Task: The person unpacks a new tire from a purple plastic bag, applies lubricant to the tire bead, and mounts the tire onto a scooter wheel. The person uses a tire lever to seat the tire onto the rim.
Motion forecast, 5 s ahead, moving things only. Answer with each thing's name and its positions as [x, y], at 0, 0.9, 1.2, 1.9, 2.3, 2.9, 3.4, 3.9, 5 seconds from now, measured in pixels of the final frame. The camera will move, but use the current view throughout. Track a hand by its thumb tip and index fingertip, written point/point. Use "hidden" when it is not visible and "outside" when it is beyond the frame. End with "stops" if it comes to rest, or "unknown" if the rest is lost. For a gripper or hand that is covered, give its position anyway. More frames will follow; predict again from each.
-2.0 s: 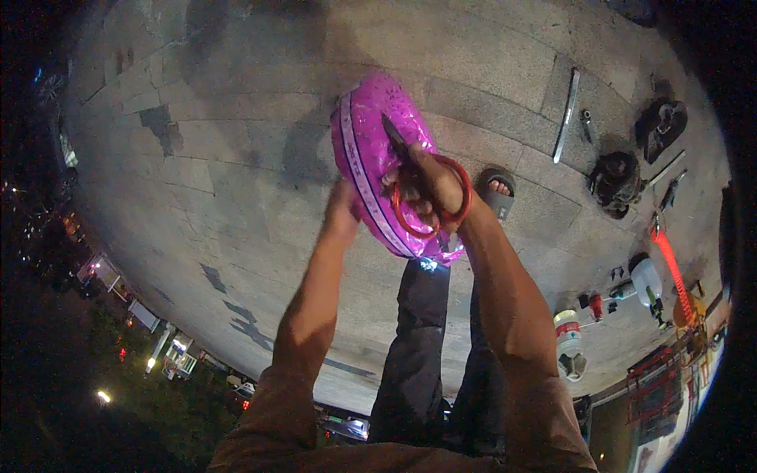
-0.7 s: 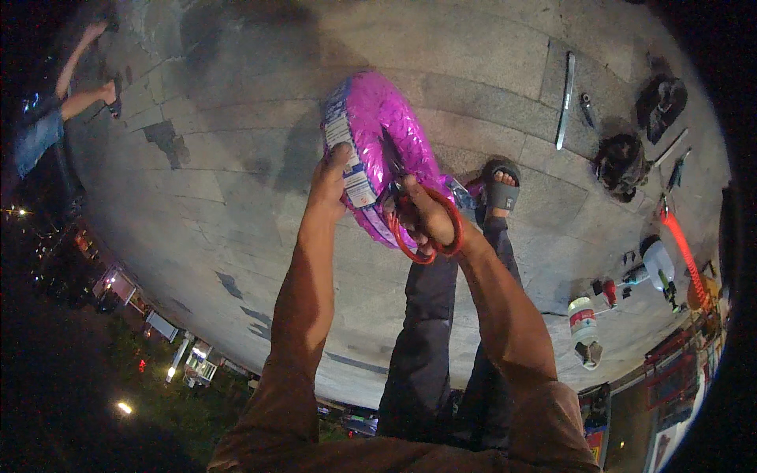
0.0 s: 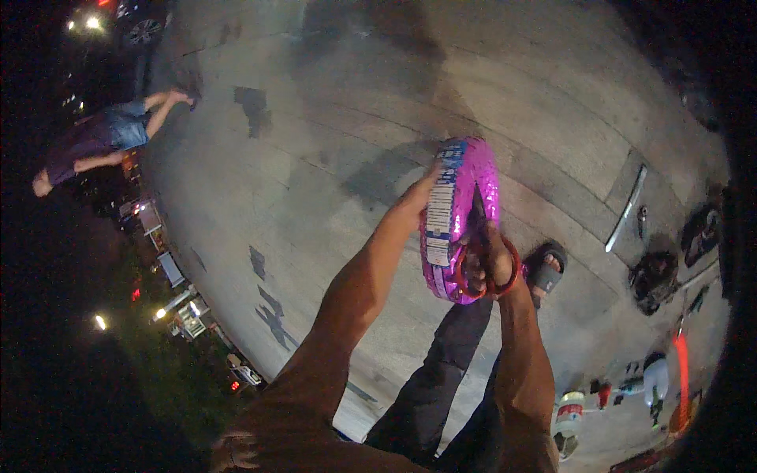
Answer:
black scooter tire: [461, 219] [462, 191] [461, 194] [467, 216] [472, 198] [470, 224] [469, 197] [466, 216] [459, 218]
purple plastic tire wrapping: [457, 207] [458, 178] [460, 182] [464, 200] [470, 182] [463, 208] [464, 183] [459, 197] [454, 198]
red-handled scissors: [483, 251] [475, 237] [476, 242] [478, 254] [474, 245] [487, 245] [478, 232] [474, 263] [466, 241]
left hand: [439, 169]/[455, 185] [428, 199]/[431, 183] [432, 215]/[436, 192] [444, 177]/[443, 179] [436, 194]/[432, 176] [433, 215]/[437, 203] [439, 196]/[437, 172] [419, 167]/[430, 173] [431, 191]/[429, 187]
right hand: [496, 217]/[467, 245] [480, 209]/[458, 245] [493, 207]/[454, 241] [491, 218]/[459, 254] [489, 214]/[447, 249] [505, 205]/[470, 246] [504, 186]/[457, 219] [483, 223]/[453, 262] [483, 201]/[443, 239]

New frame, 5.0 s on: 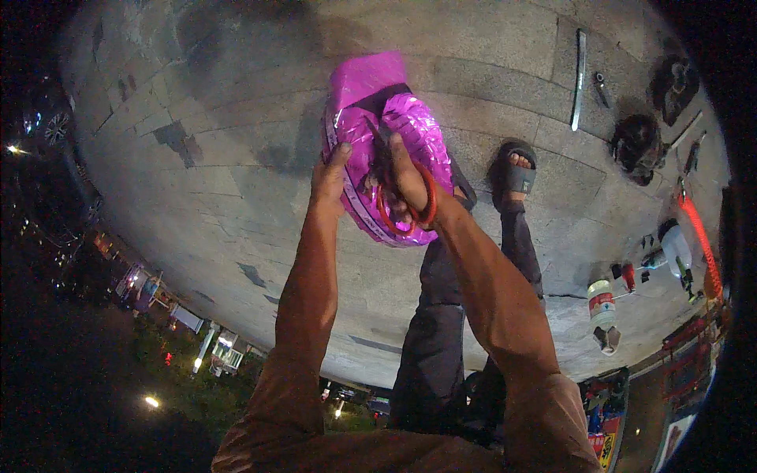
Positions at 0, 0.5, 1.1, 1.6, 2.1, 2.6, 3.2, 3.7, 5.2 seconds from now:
black scooter tire: [386, 160] [383, 151] [383, 151] [388, 149] [406, 159] [399, 185] [539, 246] [543, 287] [522, 297]
purple plastic tire wrapping: [371, 142] [366, 139] [374, 141] [380, 141] [408, 148] [409, 142] [453, 181] [528, 245] [545, 272]
red-handled scissors: [397, 183] [430, 162] [403, 180] [535, 147] [559, 133] [559, 133] [559, 133] [559, 133] hidden
left hand: [346, 146]/[349, 141] [360, 140]/[329, 125] [320, 145]/[316, 141] [318, 140]/[317, 143] [390, 178]/[370, 149] [354, 162]/[359, 164] [296, 133]/[283, 127] [485, 232]/[460, 197] [499, 316]/[500, 299]
right hand: [396, 134]/[375, 190] [415, 133]/[412, 148] [376, 175]/[386, 164] [532, 152]/[540, 135] [433, 169]/[417, 167] [442, 175]/[412, 166] [567, 311]/[574, 275] [536, 348]/[521, 302] [540, 318]/[525, 296]

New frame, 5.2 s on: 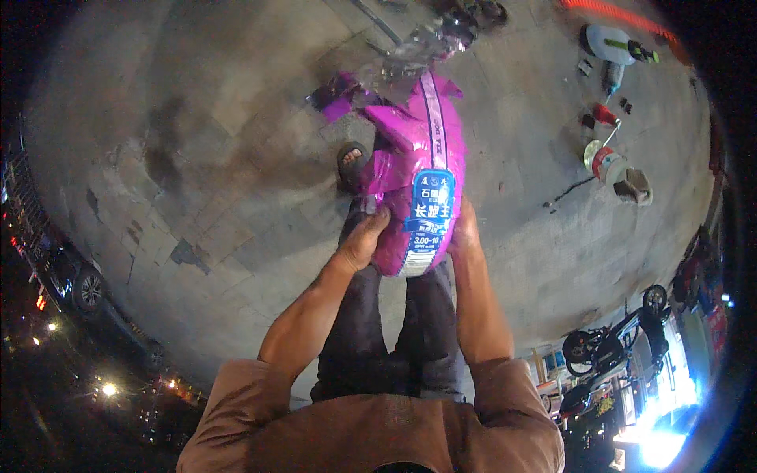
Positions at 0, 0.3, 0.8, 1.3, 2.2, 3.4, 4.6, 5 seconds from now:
black scooter tire: [416, 183] [412, 173] [412, 185] [410, 188] [405, 192] [393, 192] stops
purple plastic tire wrapping: [414, 148] [414, 147] [415, 160] [410, 162] [405, 174] [393, 180] stops
left hand: [382, 206]/[404, 201] [371, 187]/[399, 187] [374, 195]/[404, 202] [373, 194]/[404, 200] [372, 186]/[403, 188] [367, 182]/[380, 187] [363, 183]/[379, 191] [361, 178]/[375, 191]
right hand: [461, 190]/[435, 185] [448, 172]/[418, 168] [450, 180]/[417, 175] [447, 183]/[420, 179] [435, 231]/[434, 220] [426, 201]/[422, 196] [425, 201]/[427, 193] [424, 194]/[416, 195]

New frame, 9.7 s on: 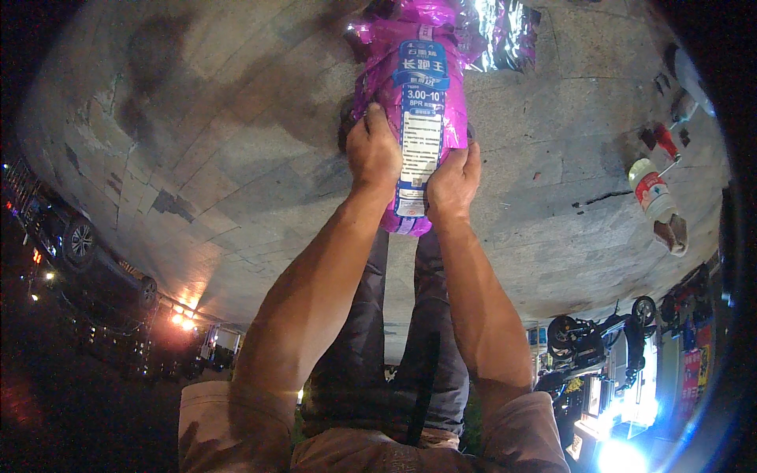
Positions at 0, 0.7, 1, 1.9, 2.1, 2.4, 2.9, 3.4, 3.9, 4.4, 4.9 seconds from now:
black scooter tire: [413, 123] [414, 122] [414, 121] [414, 119] [414, 117] [415, 116] [416, 117] [419, 124] [422, 133] [425, 139] [422, 141]
left hand: [371, 103]/[384, 120] [372, 104]/[383, 118] [373, 105]/[384, 120] [372, 109]/[381, 124] [372, 109]/[384, 126] [373, 108]/[386, 124] [375, 114]/[384, 129] [376, 129]/[388, 138] [386, 155]/[385, 152] [391, 168]/[395, 159] [366, 172]/[367, 169]
right hand: [457, 146]/[460, 132] [461, 144]/[462, 131] [461, 146]/[463, 131] [460, 149]/[452, 137] [463, 151]/[458, 138] [460, 147]/[468, 133] [459, 157]/[459, 144] [458, 173]/[455, 153] [458, 180]/[453, 164] [454, 165]/[442, 153] [454, 172]/[446, 154]

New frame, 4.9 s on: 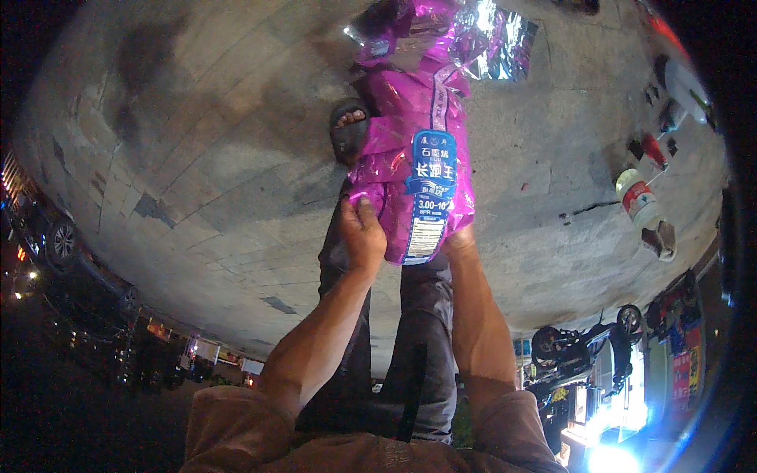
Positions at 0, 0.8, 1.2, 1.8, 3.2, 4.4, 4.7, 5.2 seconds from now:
black scooter tire: [416, 169] [395, 158] [401, 167] [549, 212] [511, 246] outside outside outside
purple plastic tire wrapping: [419, 144] [396, 128] [372, 108] [233, 179] [268, 234] stops
left hand: [363, 198]/[364, 194] [417, 215]/[372, 170] [291, 178]/[286, 174] [228, 322]/[222, 315] [444, 278]/[459, 216] outside outside outside
right hand: [446, 199]/[438, 181] [388, 214]/[435, 165] [421, 205]/[436, 176] [589, 287]/[572, 236] [534, 396]/[536, 305] [388, 458]/[364, 451] outside [548, 446]/[576, 413]

